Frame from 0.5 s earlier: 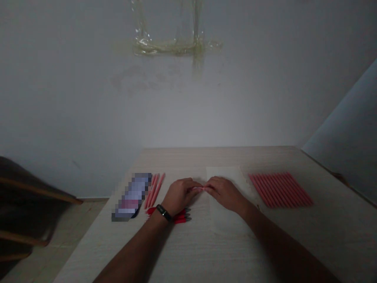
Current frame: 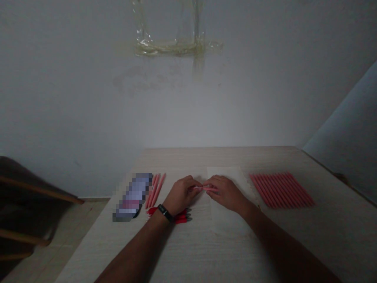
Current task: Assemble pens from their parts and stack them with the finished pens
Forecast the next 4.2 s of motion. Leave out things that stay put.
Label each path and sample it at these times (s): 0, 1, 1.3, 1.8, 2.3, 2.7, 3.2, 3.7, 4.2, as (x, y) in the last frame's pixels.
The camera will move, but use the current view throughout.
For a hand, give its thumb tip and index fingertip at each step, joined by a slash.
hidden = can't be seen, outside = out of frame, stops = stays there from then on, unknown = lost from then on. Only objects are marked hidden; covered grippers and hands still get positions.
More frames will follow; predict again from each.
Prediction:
pink pen barrel: (199, 189) (192, 185) (194, 185) (196, 185) (200, 186) (201, 190) (201, 188) (198, 189) (198, 190)
pink pen tip section: (210, 189) (221, 188) (221, 189) (216, 189) (217, 190) hidden hidden hidden (215, 190)
left hand: (202, 188)/(204, 189) (195, 185)/(196, 185) (193, 189)/(200, 185) (201, 185)/(203, 183) (200, 186)/(197, 185) (197, 196)/(199, 195) (197, 192)/(199, 190) (199, 181)/(202, 182) (203, 192)/(203, 190)
right hand: (207, 191)/(204, 189) (220, 189)/(216, 189) (220, 190)/(216, 188) (209, 192)/(207, 189) (208, 192)/(209, 193) (208, 188)/(210, 188) (211, 187)/(212, 188) (206, 191)/(208, 195) (207, 190)/(207, 191)

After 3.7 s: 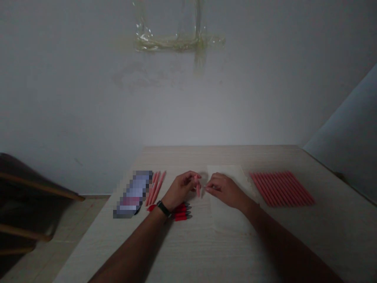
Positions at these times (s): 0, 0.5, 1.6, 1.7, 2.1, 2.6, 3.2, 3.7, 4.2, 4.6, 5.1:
pink pen barrel: (198, 187) (198, 188) (201, 196) stops
pink pen tip section: hidden (215, 188) (215, 188) (218, 185) (222, 184) (219, 187) (208, 183) (202, 185) stops
white ink refill: hidden (207, 187) (205, 189) (205, 185) (204, 185) (202, 188) (194, 180) (194, 183) (198, 185) (198, 186) (199, 188)
left hand: (199, 179)/(203, 180) (203, 190)/(203, 188) (198, 189)/(202, 190) (195, 188)/(198, 188) (191, 187)/(194, 187) (192, 189)/(195, 189) (183, 182)/(187, 183) (181, 184)/(186, 185) (187, 187)/(191, 187) (188, 188)/(192, 188) (190, 188)/(193, 189)
right hand: (206, 189)/(208, 193) (207, 188)/(207, 189) (211, 188)/(212, 188) (214, 187)/(216, 186) (218, 186)/(219, 185) (216, 188)/(219, 188) (214, 185)/(207, 183) (209, 190)/(203, 181) (208, 186)/(208, 184) (207, 187)/(207, 188) (215, 182)/(215, 184)

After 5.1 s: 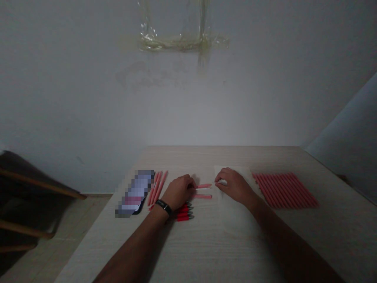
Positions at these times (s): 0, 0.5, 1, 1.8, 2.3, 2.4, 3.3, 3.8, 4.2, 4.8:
left hand: (192, 189)/(195, 189) (196, 190)/(198, 190) (196, 187)/(197, 189) (194, 187)/(197, 189) (196, 190)/(198, 191) (199, 194)/(199, 193) (198, 195)/(202, 194) (199, 198)/(204, 197) (200, 197)/(203, 197) (203, 198)/(205, 200)
right hand: (217, 183)/(217, 184) (213, 188)/(214, 189) (208, 190)/(208, 190) (207, 188)/(207, 188) (210, 182)/(210, 182) (211, 182)/(210, 182) (209, 197)/(210, 198) (215, 197)/(215, 197) (219, 188)/(220, 188) (219, 194)/(220, 191)

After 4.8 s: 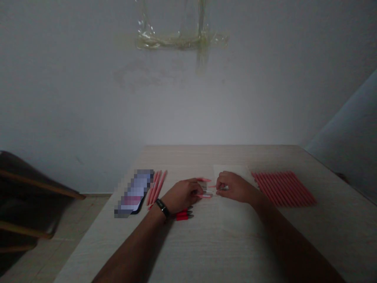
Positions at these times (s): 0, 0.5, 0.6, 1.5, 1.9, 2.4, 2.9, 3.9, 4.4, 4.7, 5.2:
small pink clicker plunger: (213, 187) (213, 187) (213, 186) (211, 187) (211, 187) (211, 187) (211, 187) (209, 184) (208, 183) (205, 187) (213, 179)
left hand: (202, 197)/(204, 199) (203, 199)/(205, 200) (203, 198)/(205, 199) (188, 182)/(189, 184) (189, 182)/(189, 182) (185, 174)/(185, 176) (185, 182)/(188, 182) (198, 185)/(199, 186) (200, 186)/(200, 188) (204, 189)/(203, 189) (204, 205)/(208, 201)
right hand: (218, 193)/(219, 190) (221, 190)/(220, 191) (221, 189)/(220, 190) (222, 189)/(219, 180) (223, 185)/(220, 178) (222, 180)/(221, 177) (220, 182)/(218, 180) (211, 184)/(211, 185) (213, 187)/(212, 189) (209, 189)/(208, 191) (215, 181)/(215, 184)

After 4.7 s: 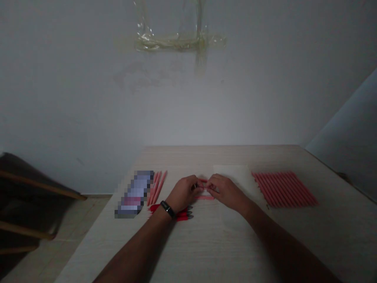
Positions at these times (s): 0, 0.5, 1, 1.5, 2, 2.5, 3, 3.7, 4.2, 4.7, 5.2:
pink pen barrel: (205, 197) (207, 200) (203, 185) (200, 182) (207, 197) (205, 200) stops
pink pen tip section: (203, 181) (203, 181) (203, 181) (203, 181) (203, 181) (203, 181) (203, 181) (203, 181) (203, 181) (204, 180) (211, 174)
white ink refill: hidden hidden hidden hidden hidden (199, 185) (194, 178) (200, 181) (199, 185) (195, 179) (199, 179)
small pink clicker plunger: (205, 187) (213, 180) (214, 177) hidden hidden hidden hidden hidden hidden hidden hidden
left hand: (204, 189)/(202, 189) (204, 206)/(208, 202) (202, 188)/(205, 184) (204, 185)/(203, 183) (210, 199)/(214, 200) (202, 188)/(204, 184) (189, 180)/(190, 181) (192, 183)/(193, 184) (194, 185)/(196, 186) (192, 181)/(193, 182) (190, 183)/(191, 184)
right hand: (208, 189)/(208, 191) (215, 182)/(214, 184) (217, 177)/(217, 179) (213, 181)/(209, 177) (208, 192)/(209, 192) (208, 187)/(208, 187) (206, 186)/(205, 186) (209, 180)/(209, 181) (206, 184)/(206, 185) (207, 182)/(205, 180) (217, 174)/(216, 175)

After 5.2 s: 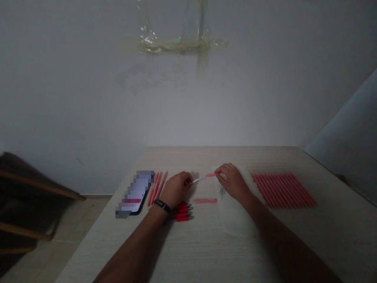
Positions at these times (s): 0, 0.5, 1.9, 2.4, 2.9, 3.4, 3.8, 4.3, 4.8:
pink pen barrel: (206, 201) (206, 201) (208, 200) (205, 191) (196, 180) (201, 181) stops
pink pen tip section: (212, 175) (209, 178) (217, 177) (219, 176) (220, 174) (217, 179) (217, 181) stops
white ink refill: (200, 179) (199, 180) (204, 176) (207, 176) (209, 174) hidden hidden hidden hidden
left hand: (191, 183)/(192, 184) (191, 184)/(193, 185) (206, 200)/(206, 189) (201, 193)/(203, 189) (197, 182)/(199, 180) (196, 185)/(202, 182) stops
right hand: (218, 175)/(216, 175) (215, 177)/(214, 178) (217, 180)/(215, 180) (222, 179)/(218, 178) (224, 177)/(221, 177) (218, 181)/(214, 179) (214, 181)/(212, 181) (213, 183)/(215, 182) (213, 182)/(217, 184)

